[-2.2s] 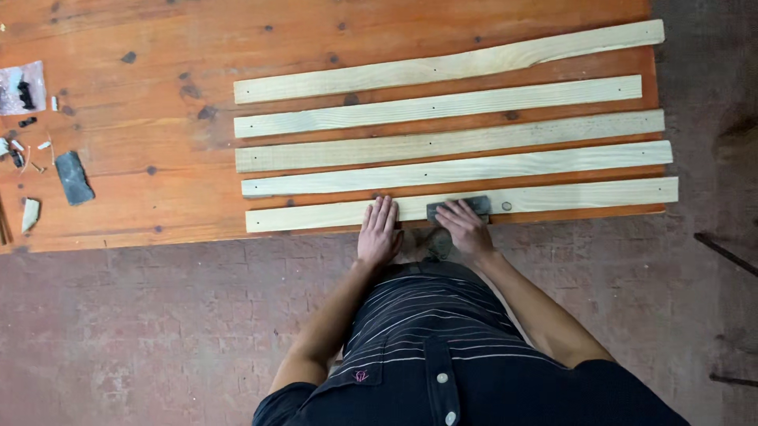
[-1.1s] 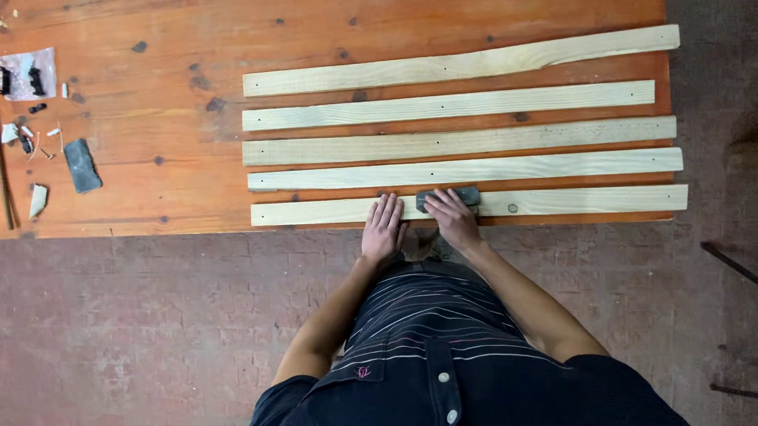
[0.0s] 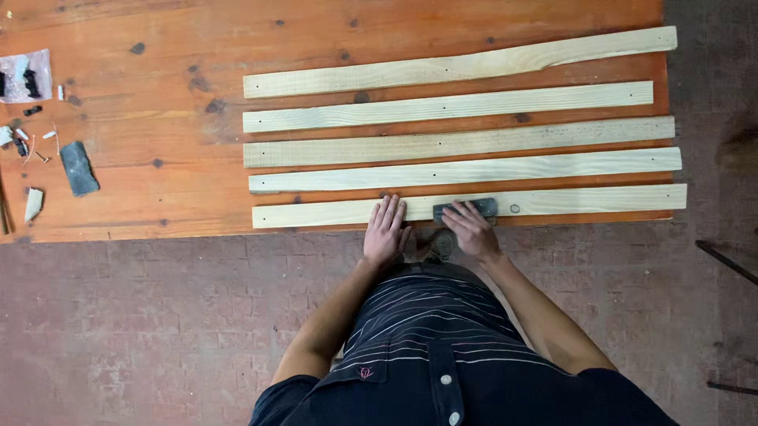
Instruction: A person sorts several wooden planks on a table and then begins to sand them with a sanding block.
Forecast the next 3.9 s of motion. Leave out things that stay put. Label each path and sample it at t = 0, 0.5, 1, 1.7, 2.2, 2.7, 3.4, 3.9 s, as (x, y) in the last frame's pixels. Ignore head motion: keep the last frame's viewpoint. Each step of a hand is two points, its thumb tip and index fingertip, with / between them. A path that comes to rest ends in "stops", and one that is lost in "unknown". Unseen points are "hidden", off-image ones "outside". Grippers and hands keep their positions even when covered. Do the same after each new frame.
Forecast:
dark gray sanding block: (465, 211) (448, 209) (480, 208) (496, 207) (481, 213) (493, 202) (499, 201) (506, 214)
left hand: (412, 228)/(404, 203) (415, 231)/(406, 203) (433, 236)/(433, 209) (431, 235)/(434, 207) (433, 234)/(434, 208) (442, 237)/(437, 205) stops
right hand: (456, 223)/(440, 216) (438, 221)/(423, 215) (468, 219)/(455, 212) (483, 217)/(472, 210) (468, 224)/(457, 219) (478, 212)/(468, 205) (485, 211)/(475, 205) (489, 225)/(481, 219)

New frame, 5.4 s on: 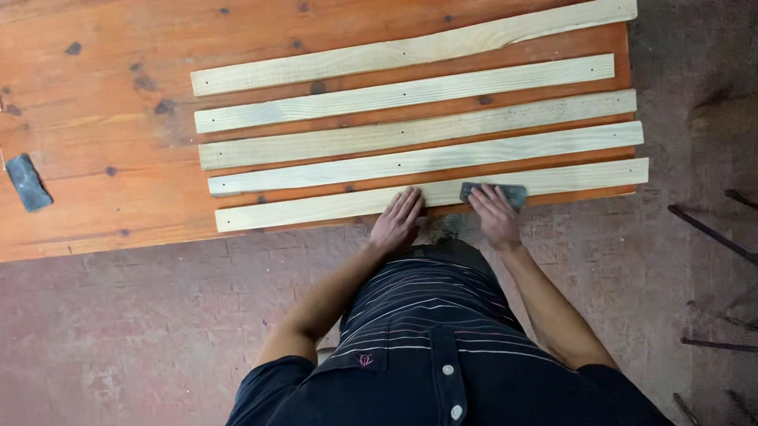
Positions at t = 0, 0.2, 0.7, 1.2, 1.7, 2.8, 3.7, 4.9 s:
dark gray sanding block: (493, 195) (499, 185) (509, 194) (489, 192) (499, 183) (504, 193) (520, 184) (523, 188)
left hand: (419, 227)/(424, 198) (436, 225)/(440, 196) (454, 218)/(448, 189) (450, 223)/(449, 189) (451, 220)/(449, 189) (447, 218)/(450, 189) (451, 217)/(449, 189) (470, 220)/(468, 189)
right hand: (481, 206)/(467, 197) (480, 192)/(472, 185) (497, 207)/(483, 203) (479, 206)/(465, 202) (486, 194)/(473, 187) (493, 207)/(479, 202) (503, 194)/(495, 187) (510, 203)/(497, 195)

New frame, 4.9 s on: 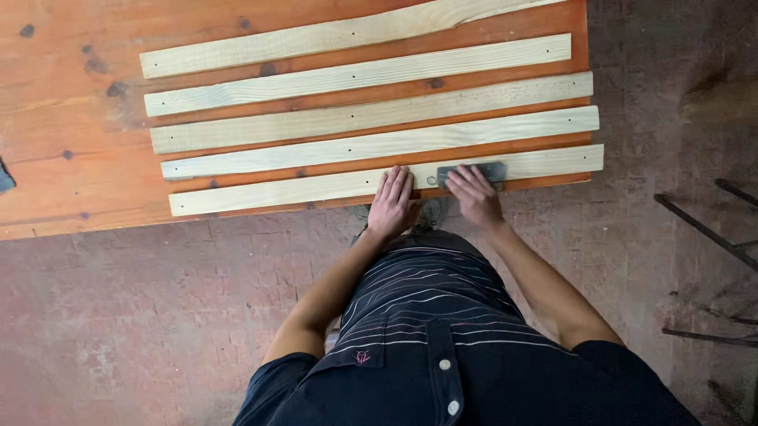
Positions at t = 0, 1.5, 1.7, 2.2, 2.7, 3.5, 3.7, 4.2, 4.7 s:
dark gray sanding block: (471, 174) (503, 173) (497, 163) (494, 177) (483, 172) (490, 176) (510, 178) (504, 174) (521, 163)
left hand: (417, 206)/(412, 174) (438, 199)/(434, 173) (433, 196)/(433, 174) (437, 197)/(436, 173) (437, 199)/(435, 173) (452, 205)/(457, 178) (449, 200)/(457, 179) (446, 210)/(456, 179) (445, 201)/(456, 178)
right hand: (459, 189)/(445, 181) (486, 185)/(476, 178) (480, 172)/(471, 164) (475, 189)/(467, 182) (464, 182)/(456, 176) (473, 187)/(464, 180) (492, 190)/(483, 183) (485, 187)/(477, 180) (498, 170)/(494, 161)

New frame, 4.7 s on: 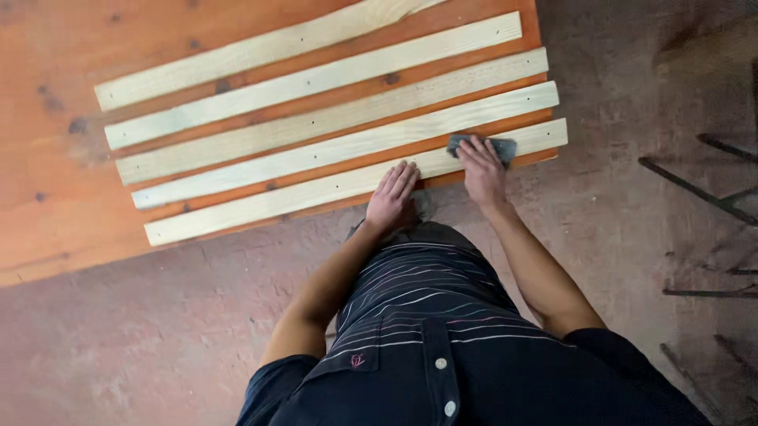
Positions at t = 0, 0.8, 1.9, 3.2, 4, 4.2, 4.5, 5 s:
dark gray sanding block: (482, 148) (488, 151) (534, 154) (539, 154) (548, 154) (558, 138) (521, 156) (539, 147)
left hand: (413, 195)/(419, 171) (415, 197)/(417, 174) (457, 194)/(468, 160) (453, 200)/(468, 162) (453, 201)/(469, 163) (457, 202)/(466, 164) (453, 202)/(468, 164) (484, 186)/(508, 162)
right hand: (461, 158)/(456, 149) (465, 153)/(464, 140) (511, 159)/(511, 149) (515, 162)/(514, 150) (526, 157)/(526, 149) (539, 144)/(533, 130) (500, 161)/(497, 153) (516, 153)/(515, 142)

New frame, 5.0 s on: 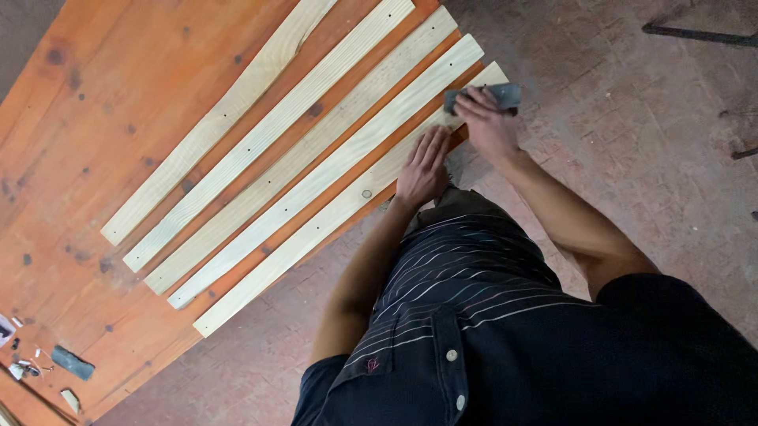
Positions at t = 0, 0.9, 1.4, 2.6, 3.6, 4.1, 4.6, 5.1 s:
dark gray sanding block: (482, 99) (506, 92) (494, 93) (497, 77) (500, 102) (464, 110) (364, 183) (299, 240)
left hand: (442, 165)/(451, 134) (452, 160)/(452, 135) (455, 161)/(452, 132) (453, 163)/(452, 127) (453, 162)/(452, 128) (414, 170)/(389, 150) (330, 239)/(310, 229) (273, 296)/(260, 285)
right hand: (462, 116)/(455, 106) (493, 103)/(478, 96) (479, 105)/(465, 98) (476, 96)/(468, 89) (487, 120)/(476, 117) (454, 128)/(444, 124) (360, 198)/(351, 198) (298, 251)/(291, 252)

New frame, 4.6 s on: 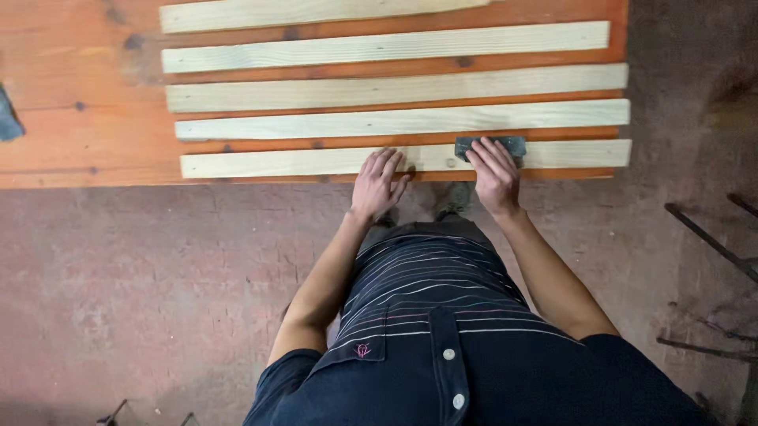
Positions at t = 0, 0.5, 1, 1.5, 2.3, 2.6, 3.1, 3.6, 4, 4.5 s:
dark gray sanding block: (490, 148) (392, 154) (333, 119) (291, 117) (188, 123) (201, 125) (198, 128) (208, 127) (199, 126) (194, 126)
left hand: (410, 175)/(401, 153) (316, 187)/(308, 170) (285, 171)/(270, 159) (227, 158)/(211, 144) (156, 134)/(154, 120) (162, 135)/(157, 120) (158, 137)/(156, 122) (167, 142)/(157, 123) (175, 143)/(163, 121) (175, 144)/(163, 121)
right hand: (475, 158)/(467, 152) (381, 163)/(373, 159) (325, 133)/(318, 129) (284, 131)/(278, 128) (172, 137)/(168, 130) (187, 140)/(180, 135) (186, 141)/(178, 136) (195, 144)/(187, 137) (186, 141)/(176, 134) (181, 142)/(171, 134)

